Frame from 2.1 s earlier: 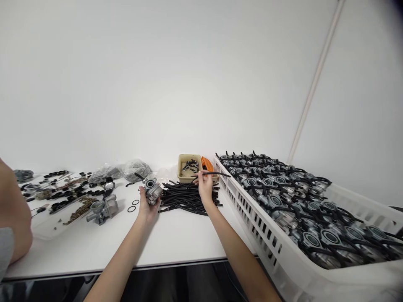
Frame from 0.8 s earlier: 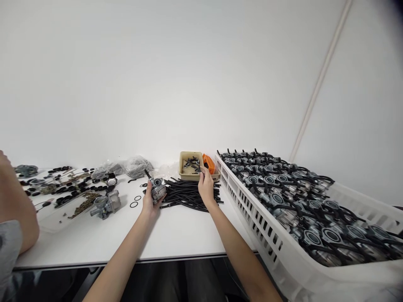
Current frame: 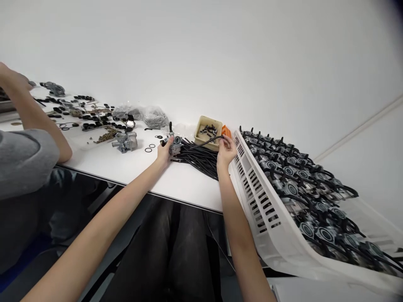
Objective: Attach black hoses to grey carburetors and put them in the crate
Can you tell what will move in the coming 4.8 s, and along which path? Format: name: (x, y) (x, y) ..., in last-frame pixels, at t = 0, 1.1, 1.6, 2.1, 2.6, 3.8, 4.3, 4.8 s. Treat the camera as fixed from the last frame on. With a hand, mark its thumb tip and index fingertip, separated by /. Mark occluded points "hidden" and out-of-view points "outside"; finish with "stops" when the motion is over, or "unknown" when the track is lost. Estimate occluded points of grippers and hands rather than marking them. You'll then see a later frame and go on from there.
long black rubber hose: (215, 138) (207, 149) (192, 155) (195, 154) (197, 155) (197, 158) (196, 159) (196, 164)
right hand: (221, 138)/(224, 136) (204, 143)/(203, 146) (181, 155)/(182, 154) (187, 151)/(190, 155) (187, 151)/(189, 155) (184, 154)/(190, 159) stops

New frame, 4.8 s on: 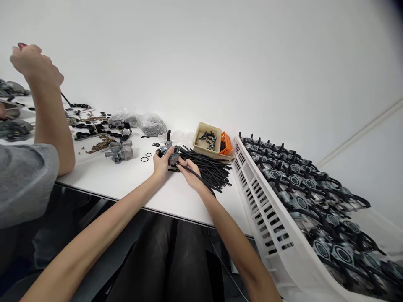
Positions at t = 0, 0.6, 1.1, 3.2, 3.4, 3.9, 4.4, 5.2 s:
grey metal carburetor: (173, 156) (174, 155) (180, 158) (183, 167) (185, 166) (185, 161) (173, 149) (179, 154)
long black rubber hose: (195, 174) (197, 166) (205, 150) (192, 148) (194, 146) (193, 140) (184, 133) (191, 140)
left hand: (172, 147)/(170, 148) (170, 146)/(170, 147) (176, 150)/(179, 150) unknown
right hand: (179, 164)/(186, 168) (182, 162)/(185, 163) (188, 159)/(193, 159) (191, 171)/(192, 146) (193, 169)/(194, 146) (193, 162)/(198, 146) (193, 157)/(191, 155) (190, 162)/(186, 162)

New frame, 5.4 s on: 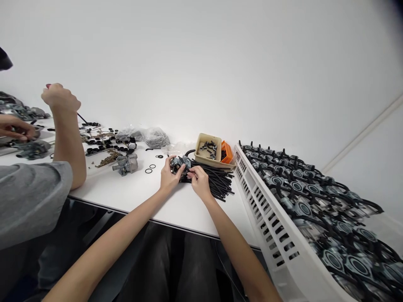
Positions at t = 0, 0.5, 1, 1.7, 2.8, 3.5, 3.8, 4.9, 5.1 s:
left hand: (184, 165)/(177, 157) (184, 165)/(177, 157) (184, 165)/(177, 157) (179, 161)/(173, 157) (180, 162)/(176, 157) (185, 165)/(183, 162) stops
right hand: (191, 172)/(188, 173) (190, 172)/(189, 174) (191, 172)/(189, 174) (187, 173)/(188, 173) (189, 174)/(188, 174) (187, 173)/(191, 161) stops

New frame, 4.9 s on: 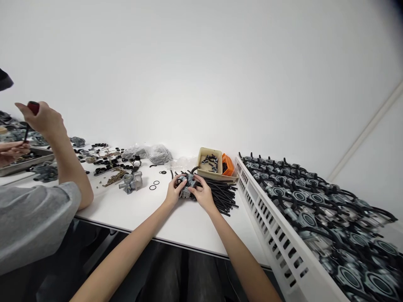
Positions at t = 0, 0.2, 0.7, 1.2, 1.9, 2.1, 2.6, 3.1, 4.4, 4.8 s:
grey metal carburetor: (187, 185) (187, 185) (193, 198) (191, 198) (192, 184) (190, 185) (214, 178) hidden (389, 252) (386, 251)
long black rubber hose: (195, 168) (194, 168) (203, 178) (202, 178) (198, 171) (196, 170) (221, 170) hidden hidden hidden
left hand: (186, 180)/(186, 177) (185, 180)/(186, 177) (190, 185)/(196, 191) (189, 185)/(196, 193) (189, 184)/(185, 175) (188, 185)/(181, 173) unknown
right hand: (189, 188)/(193, 175) (189, 188)/(194, 174) (202, 179)/(198, 179) (204, 179)/(197, 176) (196, 187)/(197, 172) (185, 197)/(192, 174) (202, 186)/(213, 170) unknown

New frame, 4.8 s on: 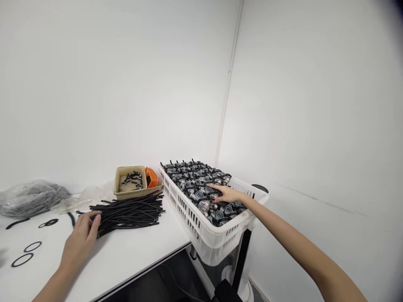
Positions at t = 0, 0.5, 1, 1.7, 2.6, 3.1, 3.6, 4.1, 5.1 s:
grey metal carburetor: outside outside outside outside outside outside (84, 267) (127, 238) (128, 240)
left hand: (99, 218)/(100, 214) (98, 217)/(100, 214) (96, 215)/(99, 213) (94, 214)/(98, 214) outside outside (91, 257)/(84, 257) (117, 229)/(123, 215) (123, 225)/(127, 231)
right hand: (214, 202)/(206, 184) (218, 190)/(222, 167) (149, 254)/(137, 257) (122, 204)/(118, 205) (122, 204)/(120, 204) stops

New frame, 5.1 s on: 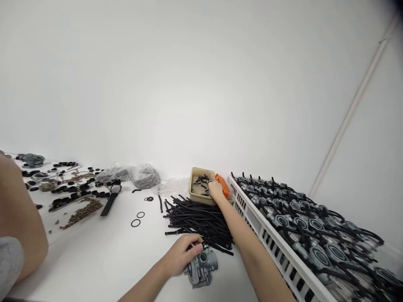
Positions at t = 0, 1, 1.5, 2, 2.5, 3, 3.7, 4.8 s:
grey metal carburetor: (202, 265) (198, 256) (196, 254) stops
black wristwatch: (115, 190) (115, 190) (117, 189) (100, 181) (73, 168) outside outside hidden
left hand: (202, 245)/(202, 252) (197, 239)/(192, 248) (133, 199)/(128, 195) unknown

